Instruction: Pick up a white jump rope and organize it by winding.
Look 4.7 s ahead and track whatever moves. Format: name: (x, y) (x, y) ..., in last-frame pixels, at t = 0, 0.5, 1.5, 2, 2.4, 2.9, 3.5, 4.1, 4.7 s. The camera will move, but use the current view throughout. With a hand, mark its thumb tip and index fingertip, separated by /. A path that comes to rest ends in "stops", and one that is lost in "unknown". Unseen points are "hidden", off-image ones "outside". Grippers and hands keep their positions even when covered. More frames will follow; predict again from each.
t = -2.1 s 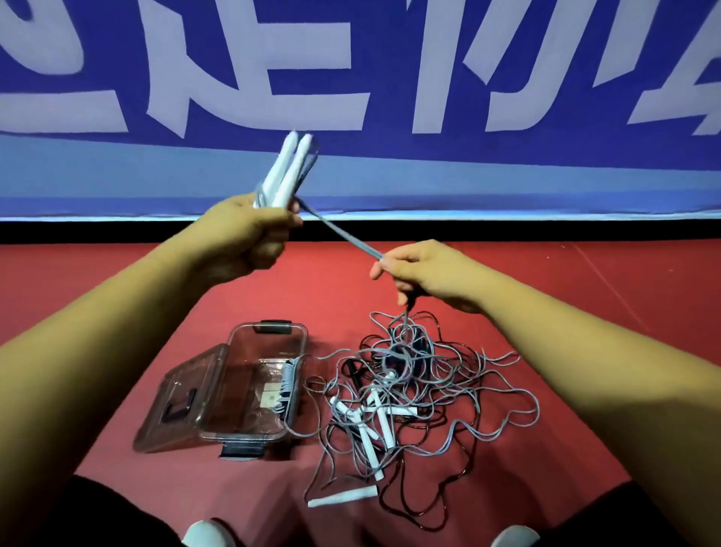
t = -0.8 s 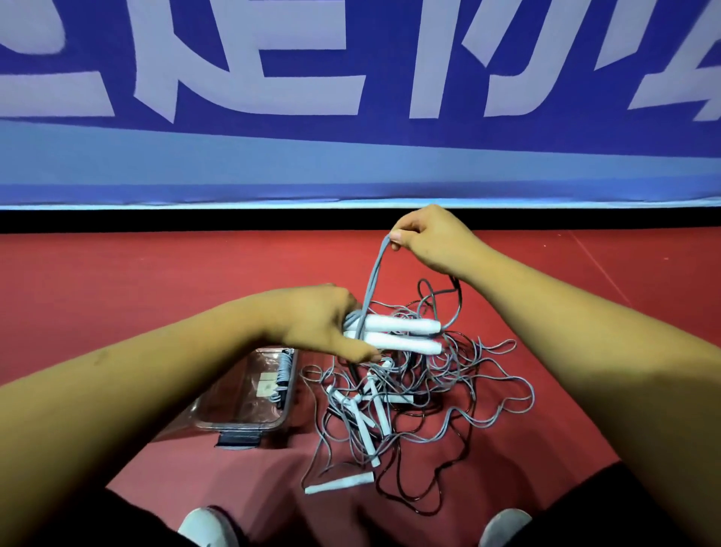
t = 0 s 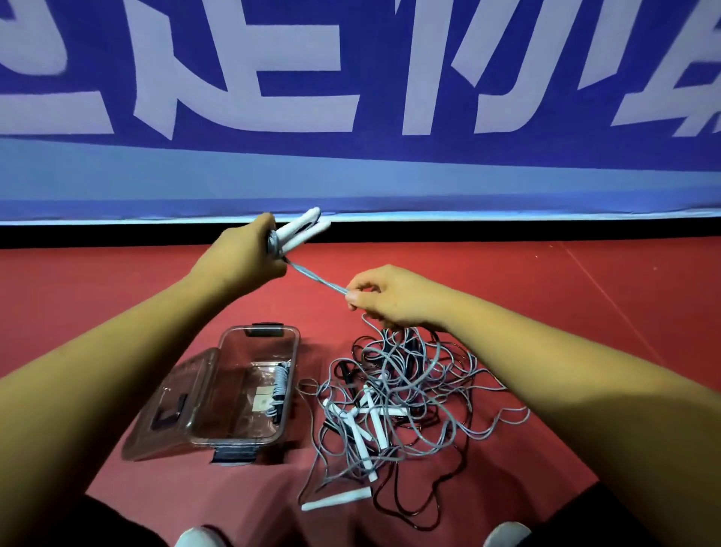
white-handled jump rope with gray cord: (291, 237) (357, 330) (294, 251) (351, 331) (350, 256) (300, 244) (351, 313) (287, 223) (332, 305)
left hand: (278, 264)/(267, 244) (359, 358)/(327, 335) (292, 278)/(281, 253) (352, 353)/(328, 332) (351, 286)/(351, 266) (300, 268)/(289, 244) (356, 337)/(336, 328) (300, 244)/(279, 224) (342, 326)/(325, 305)
right hand: (347, 295)/(350, 307) (359, 252)/(365, 264) (336, 302)/(334, 311) (347, 282)/(358, 288) (366, 271)/(360, 281) (369, 296)/(342, 304) (360, 271)/(359, 270) (355, 287)/(352, 299) (345, 260)/(345, 267)

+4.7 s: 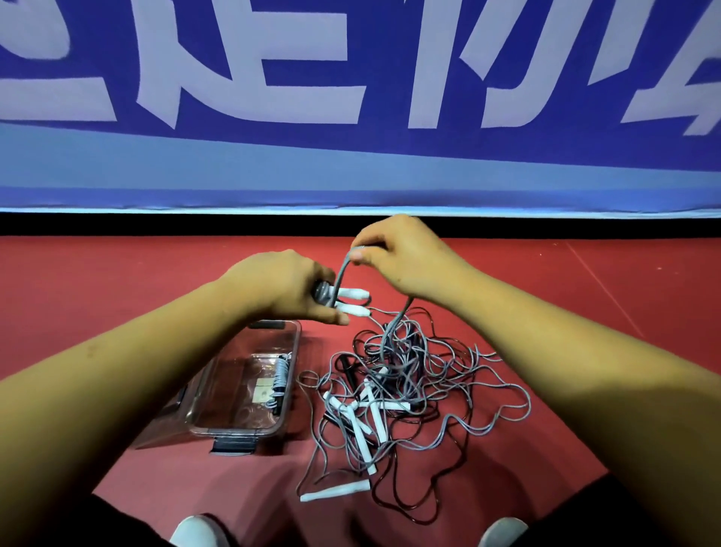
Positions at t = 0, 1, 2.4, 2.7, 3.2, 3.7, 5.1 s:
white-handled jump rope with gray cord: (336, 298) (310, 257) (314, 273) (334, 299) (346, 275) (296, 233) (314, 229)
left hand: (345, 319)/(328, 297) (294, 277)/(301, 255) (317, 291)/(313, 277) (339, 322)/(314, 305) (364, 296)/(357, 271) (316, 251)/(300, 243) (342, 237)/(329, 234)
right hand: (349, 251)/(349, 259) (321, 299)/(360, 304) (332, 307)/(356, 316) (337, 272)/(346, 278) (361, 251)/(360, 261) (342, 265)/(348, 287) (359, 275)/(347, 279)

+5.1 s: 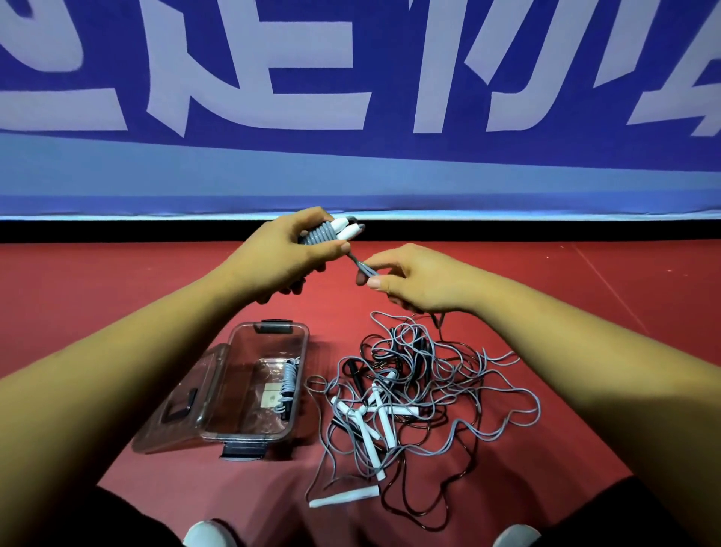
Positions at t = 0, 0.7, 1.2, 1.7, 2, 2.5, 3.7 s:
white-handled jump rope with gray cord: (324, 235) (343, 284) (346, 267) (318, 257) (333, 312) (346, 293) (318, 263)
left hand: (352, 242)/(339, 239) (370, 307)/(338, 296) (372, 285)/(363, 282) (332, 277)/(336, 248) (329, 334)/(337, 320) (352, 315)/(338, 296) (330, 202)/(354, 221)
right hand: (368, 279)/(357, 283) (352, 259)/(354, 265) (372, 263)/(378, 283) (349, 280)/(368, 299) (345, 302)/(348, 301) (353, 259)/(359, 276) (382, 200)/(357, 205)

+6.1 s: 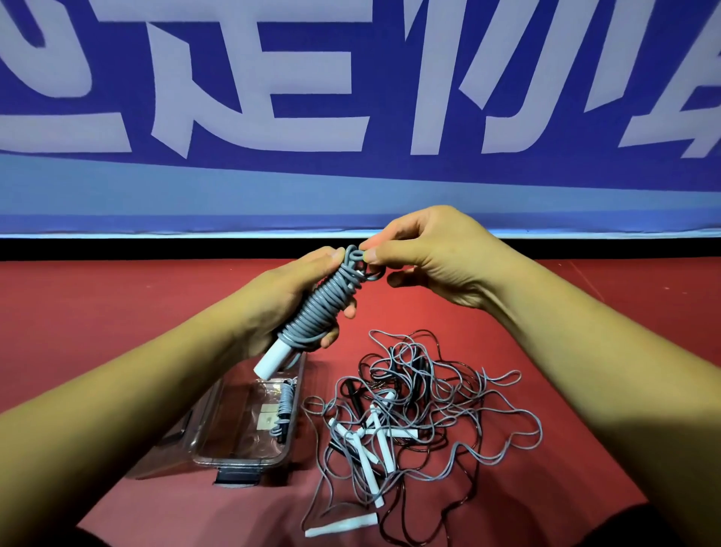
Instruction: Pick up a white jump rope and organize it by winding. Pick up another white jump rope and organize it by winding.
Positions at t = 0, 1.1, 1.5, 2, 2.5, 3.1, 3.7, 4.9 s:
white-handled jump rope with gray cord: (319, 309) (312, 320) (298, 313) (276, 356) (264, 403) (265, 412) stops
white-handled jump rope with gray cord: (370, 475) (370, 475) (370, 475) (370, 475) (370, 475) (364, 431) (364, 345) (278, 217)
left hand: (343, 247)/(360, 268) (345, 294)/(358, 288) (326, 283)/(324, 282) (291, 354)/(283, 334) (276, 403)/(264, 392) (271, 373)/(272, 380) (347, 336)/(353, 337) (297, 220)/(275, 242)
right hand: (367, 261)/(366, 260) (347, 268)/(356, 278) (347, 249)/(348, 252) (352, 323)/(351, 328) (343, 418)/(354, 416) (358, 403)/(359, 406) (375, 294)/(374, 296) (368, 298)/(374, 319)

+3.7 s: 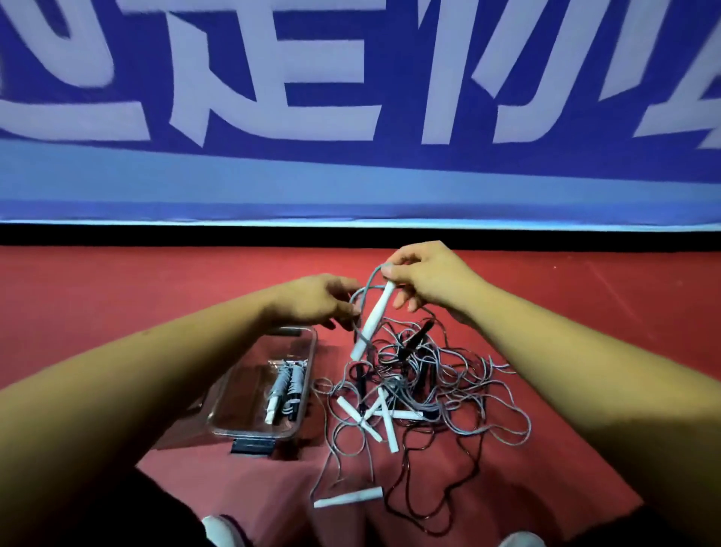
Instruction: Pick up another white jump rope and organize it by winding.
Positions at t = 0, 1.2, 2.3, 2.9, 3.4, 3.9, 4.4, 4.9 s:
white-handled jump rope with gray cord: (373, 320) (294, 197) (263, 224) (305, 200) (291, 238) (245, 206) (341, 246) (248, 225)
left hand: (357, 314)/(363, 314) (312, 201)/(292, 221) (281, 238)/(278, 240) (318, 220)/(307, 228) (307, 258)/(307, 258) (268, 217)/(265, 222) (349, 268)/(350, 277) (267, 240)/(266, 240)
right hand: (385, 273)/(383, 276) (378, 278)/(383, 297) (400, 293)/(408, 309) (386, 284)/(389, 298) (365, 294)/(368, 309) (397, 302)/(409, 313) (351, 258)/(358, 284) (397, 285)/(407, 297)

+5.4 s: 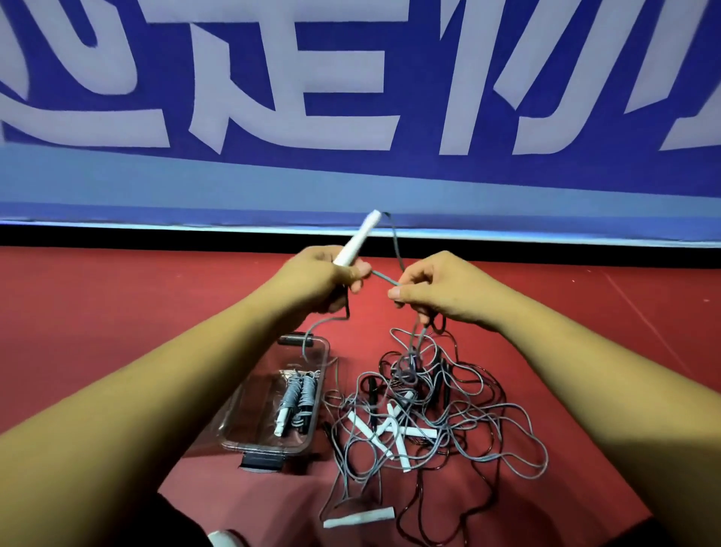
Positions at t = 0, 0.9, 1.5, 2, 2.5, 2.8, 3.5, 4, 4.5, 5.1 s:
white-handled jump rope with gray cord: (354, 246) (360, 264) (304, 242) (259, 228) (367, 256) (276, 219) (342, 221) (297, 232) (313, 216) (384, 300)
left hand: (366, 271)/(360, 277) (373, 285)/(373, 294) (316, 266)/(316, 265) (284, 242)/(279, 244) (377, 270)/(368, 289) (295, 225)/(289, 240) (356, 239)/(340, 249) (305, 248)/(305, 249) (331, 224)/(321, 236) (401, 314)/(407, 320)
right hand: (389, 292)/(401, 305) (387, 280)/(391, 293) (393, 305)/(389, 317) (437, 331)/(443, 344) (384, 284)/(385, 303) (433, 336)/(435, 351) (397, 300)/(404, 317) (392, 284)/(386, 307) (407, 305)/(422, 322) (441, 197)/(443, 209)

